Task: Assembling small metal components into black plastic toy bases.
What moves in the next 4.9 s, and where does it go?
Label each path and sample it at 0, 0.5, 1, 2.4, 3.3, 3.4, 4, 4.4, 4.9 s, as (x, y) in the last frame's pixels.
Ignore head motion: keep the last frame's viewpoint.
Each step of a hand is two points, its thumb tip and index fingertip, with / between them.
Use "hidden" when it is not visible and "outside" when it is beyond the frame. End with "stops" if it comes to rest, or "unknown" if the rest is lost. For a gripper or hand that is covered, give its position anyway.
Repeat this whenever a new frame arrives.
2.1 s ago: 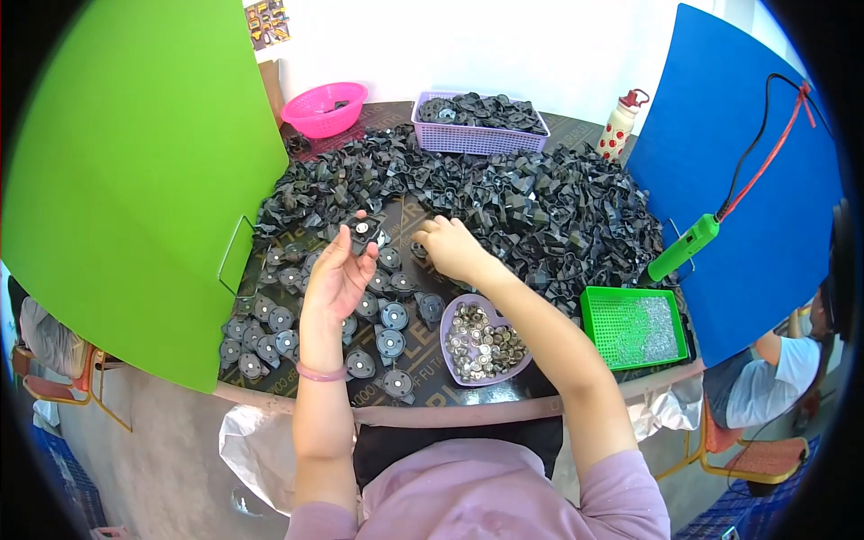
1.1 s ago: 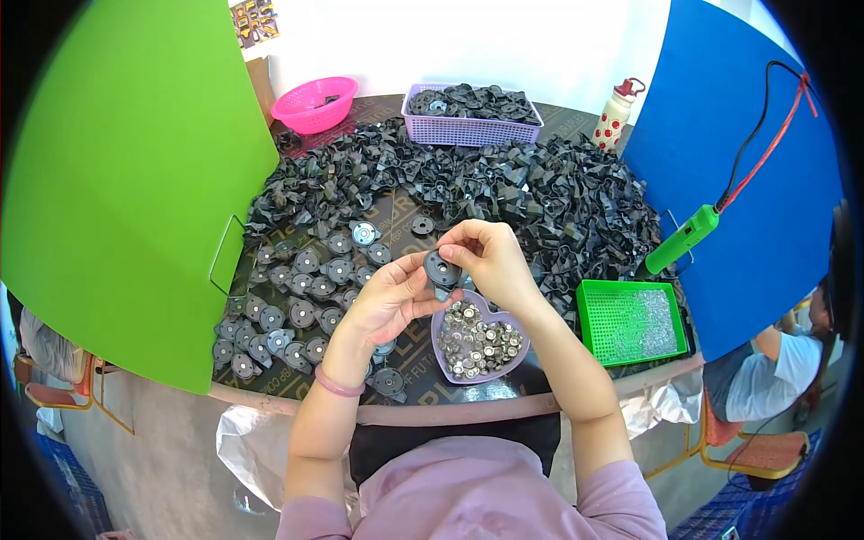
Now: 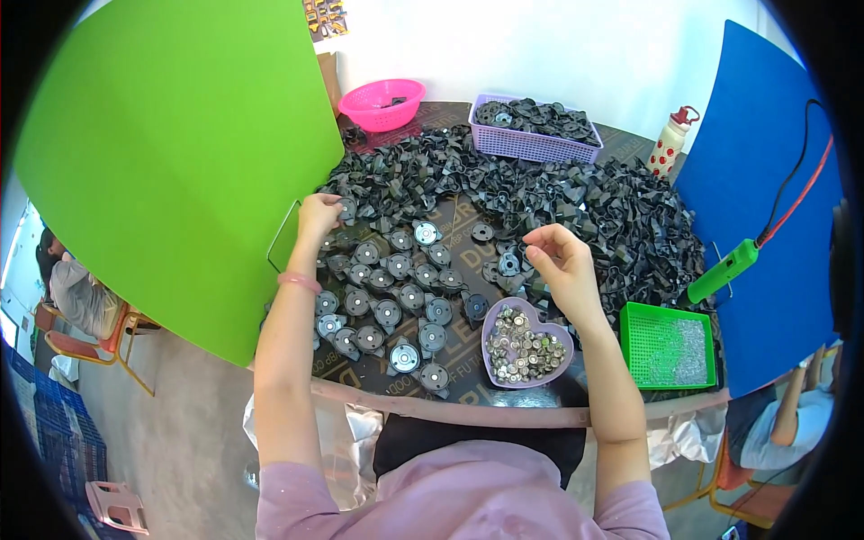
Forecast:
black plastic toy base: hidden hidden hidden (480, 247) (477, 253) (476, 251) (490, 264) (519, 298) (516, 288)
small round metal insert: hidden hidden hidden hidden (514, 325) (515, 324) (517, 310) (519, 299) (521, 284)
left hand: (340, 203)/(338, 197) (346, 219)/(343, 215) (381, 213)/(378, 207) (460, 234)/(485, 224) (463, 233)/(487, 238) (464, 233)/(488, 238) (474, 242)/(500, 243) (510, 280)/(527, 285) (499, 266)/(520, 271)
right hand: (530, 249)/(528, 242) (523, 292)/(522, 287) (514, 320)/(515, 301) (521, 307)/(521, 305) (520, 326)/(520, 319) (521, 326)/(520, 319) (538, 293)/(533, 286) (525, 300)/(537, 295) (526, 287)/(528, 271)

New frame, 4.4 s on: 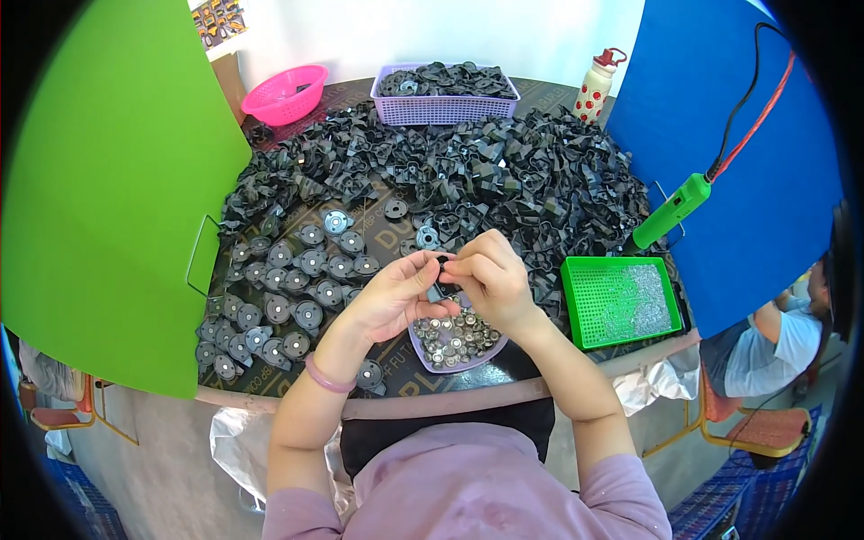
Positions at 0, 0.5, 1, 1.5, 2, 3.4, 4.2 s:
black plastic toy base: (441, 274) (435, 264) (338, 209) (396, 239) (406, 251) hidden hidden
round black plastic cover: (394, 209) (394, 209) (396, 219) (397, 230) (407, 246) hidden hidden
small round metal insert: (441, 275) (439, 260) (341, 205) hidden hidden hidden hidden
left hand: (427, 257)/(450, 258) (412, 243)/(439, 244) (309, 201)/(340, 192) (366, 218)/(400, 224) (379, 224)/(412, 233) (296, 206)/(294, 190) (361, 188)/(349, 164)
right hand: (448, 275)/(458, 268) (445, 262)/(443, 244) (400, 212)/(400, 209) (431, 240)/(421, 231) (446, 265)/(427, 252) (407, 234)/(408, 223) (481, 184)/(483, 166)

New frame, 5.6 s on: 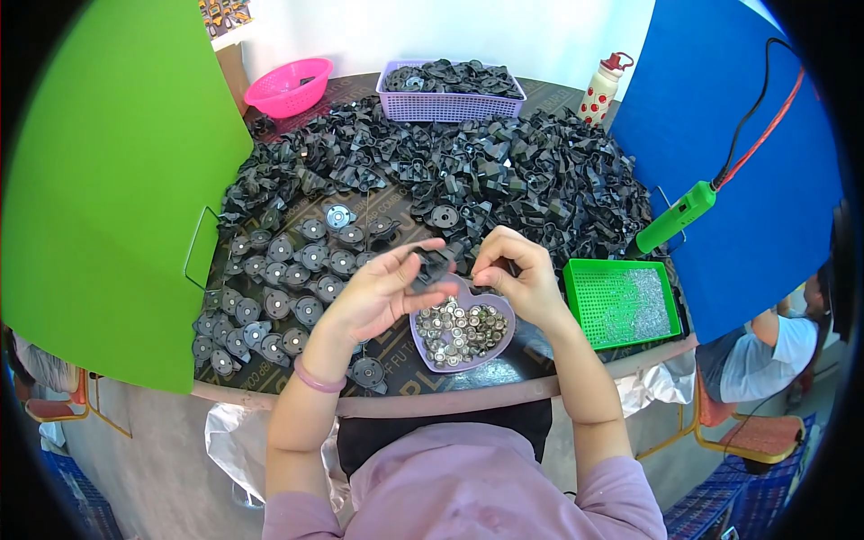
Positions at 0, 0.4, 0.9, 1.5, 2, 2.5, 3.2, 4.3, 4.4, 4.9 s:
black plastic toy base: (432, 265) (430, 264) (446, 286) (446, 284) (445, 284) (441, 281) (447, 279) (446, 274) (446, 273) (351, 200)
round black plastic cover: hidden hidden (448, 250) (448, 250) (448, 250) hidden hidden (445, 266) (446, 265) (352, 196)
left hand: (414, 251)/(440, 242) (419, 254)/(438, 243) (434, 268)/(458, 263) (432, 266)/(457, 267) (434, 266)/(456, 264) (432, 266)/(453, 262) (430, 264)/(455, 264) (426, 263)/(446, 252) (426, 263)/(447, 250) (349, 190)/(349, 176)
right hand: (471, 278)/(476, 274) (464, 293)/(471, 291) (453, 279)/(458, 271) (449, 281)/(459, 272) (465, 289)/(468, 279) (459, 295)/(455, 287) (463, 269)/(460, 255) (459, 287)/(456, 272) (456, 289)/(453, 272) (515, 231)/(508, 222)

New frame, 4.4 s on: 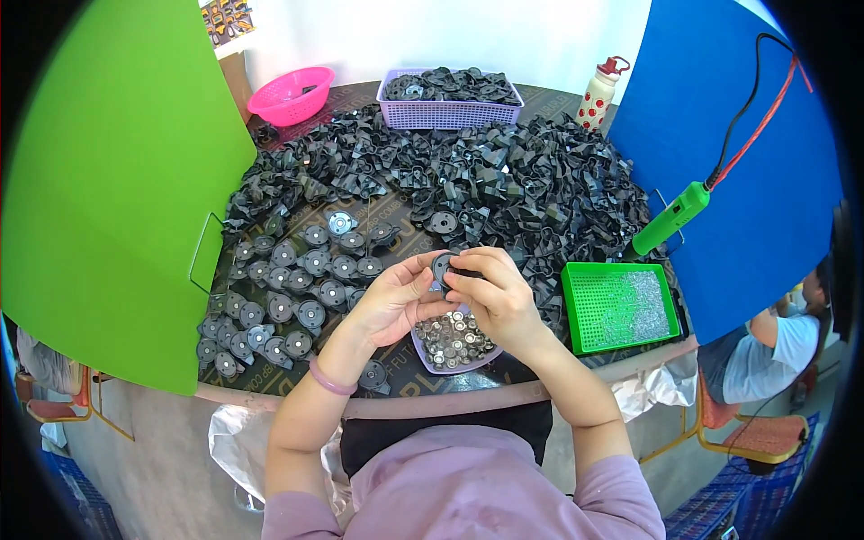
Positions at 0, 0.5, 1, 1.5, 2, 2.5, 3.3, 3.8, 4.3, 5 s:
black plastic toy base: (444, 278) (352, 208) hidden hidden hidden hidden hidden hidden hidden hidden
round black plastic cover: (444, 270) (353, 203) hidden hidden hidden hidden hidden hidden hidden hidden
black plastic toy base: hidden hidden hidden hidden (422, 272) (420, 282) (434, 292) (362, 237) (358, 232) (357, 231)
small round metal insert: hidden hidden hidden hidden hidden hidden (437, 291) (361, 234) (356, 231) (355, 229)
left hand: (425, 269)/(446, 256) (350, 198)/(350, 185) (370, 206)/(370, 199) (366, 188)/(370, 169) (426, 271)/(433, 252) (416, 277)/(434, 255) (418, 272)/(447, 279) (342, 225)/(369, 214) (336, 222)/(363, 210) (336, 222)/(362, 208)
right hand: (454, 293)/(451, 277) (511, 237)/(505, 228) (457, 358)/(433, 333) (453, 320)/(451, 317) (475, 283)/(472, 277) (467, 294)/(463, 286) (451, 293)/(448, 282) (431, 227)/(433, 222) (428, 223)/(431, 222) (447, 252)/(448, 245)

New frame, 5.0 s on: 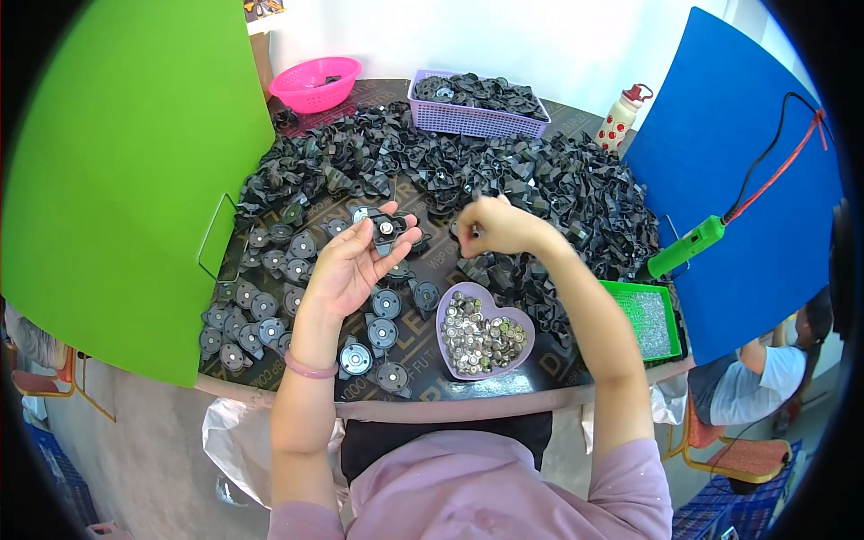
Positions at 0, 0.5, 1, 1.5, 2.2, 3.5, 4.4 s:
black plastic toy base: (387, 229) (406, 239) (457, 279) (474, 291) (468, 289) hidden hidden
round black plastic cover: (466, 229) (489, 236) (520, 244) (483, 286) (473, 284) hidden hidden
small round metal insert: (386, 227) (406, 236) (459, 276) hidden hidden hidden hidden
left hand: (368, 218)/(394, 206) (388, 230)/(407, 217) (439, 270)/(462, 255) (463, 294)/(477, 275) (455, 285)/(470, 268) (336, 186)/(335, 176) (402, 196)/(396, 174)
right hand: (471, 258)/(472, 252) (466, 235)/(468, 230) (517, 235)/(521, 244) (462, 312)/(479, 268) (479, 319)/(477, 291) (477, 365)/(464, 339) (459, 366)/(449, 341)

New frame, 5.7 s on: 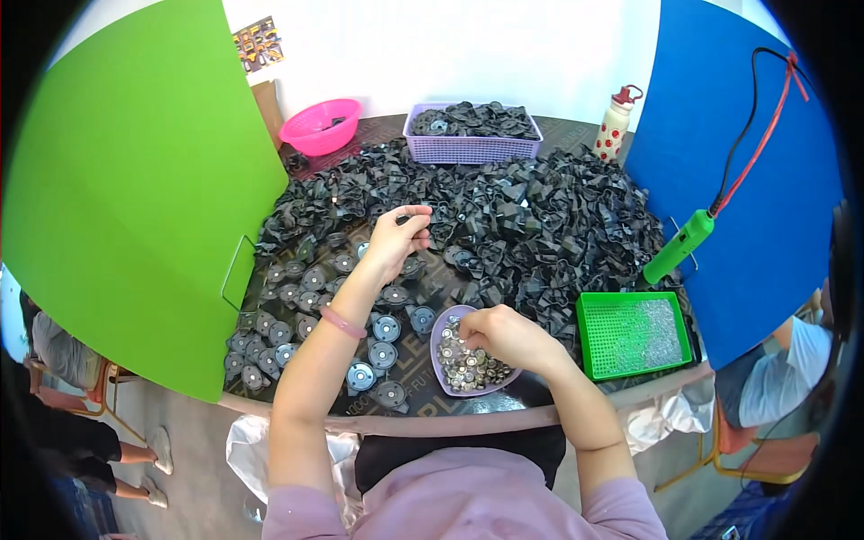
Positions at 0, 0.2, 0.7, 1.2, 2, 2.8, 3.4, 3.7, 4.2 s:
black plastic toy base: (409, 220) (420, 210) (405, 282) (421, 303) (462, 313) (461, 311) (379, 251) (386, 250) (425, 274)
small round metal insert: hidden hidden hidden hidden hidden (469, 314) (378, 248) (386, 248) (425, 273)
left hand: (430, 214)/(430, 209) (428, 200)/(426, 195) (392, 274)/(406, 253) (430, 310)/(432, 260) (454, 319)/(479, 290) (455, 308)/(481, 289) (351, 248)/(374, 232) (359, 244)/(381, 233) (394, 262)/(418, 253)
right hand: (472, 342)/(470, 335) (479, 338)/(481, 329) (471, 335)/(471, 326) (469, 316)/(468, 306) (479, 313)/(486, 305) (486, 317)/(478, 312) (466, 271)/(467, 262) (469, 260)/(471, 260) (483, 258)/(493, 262)

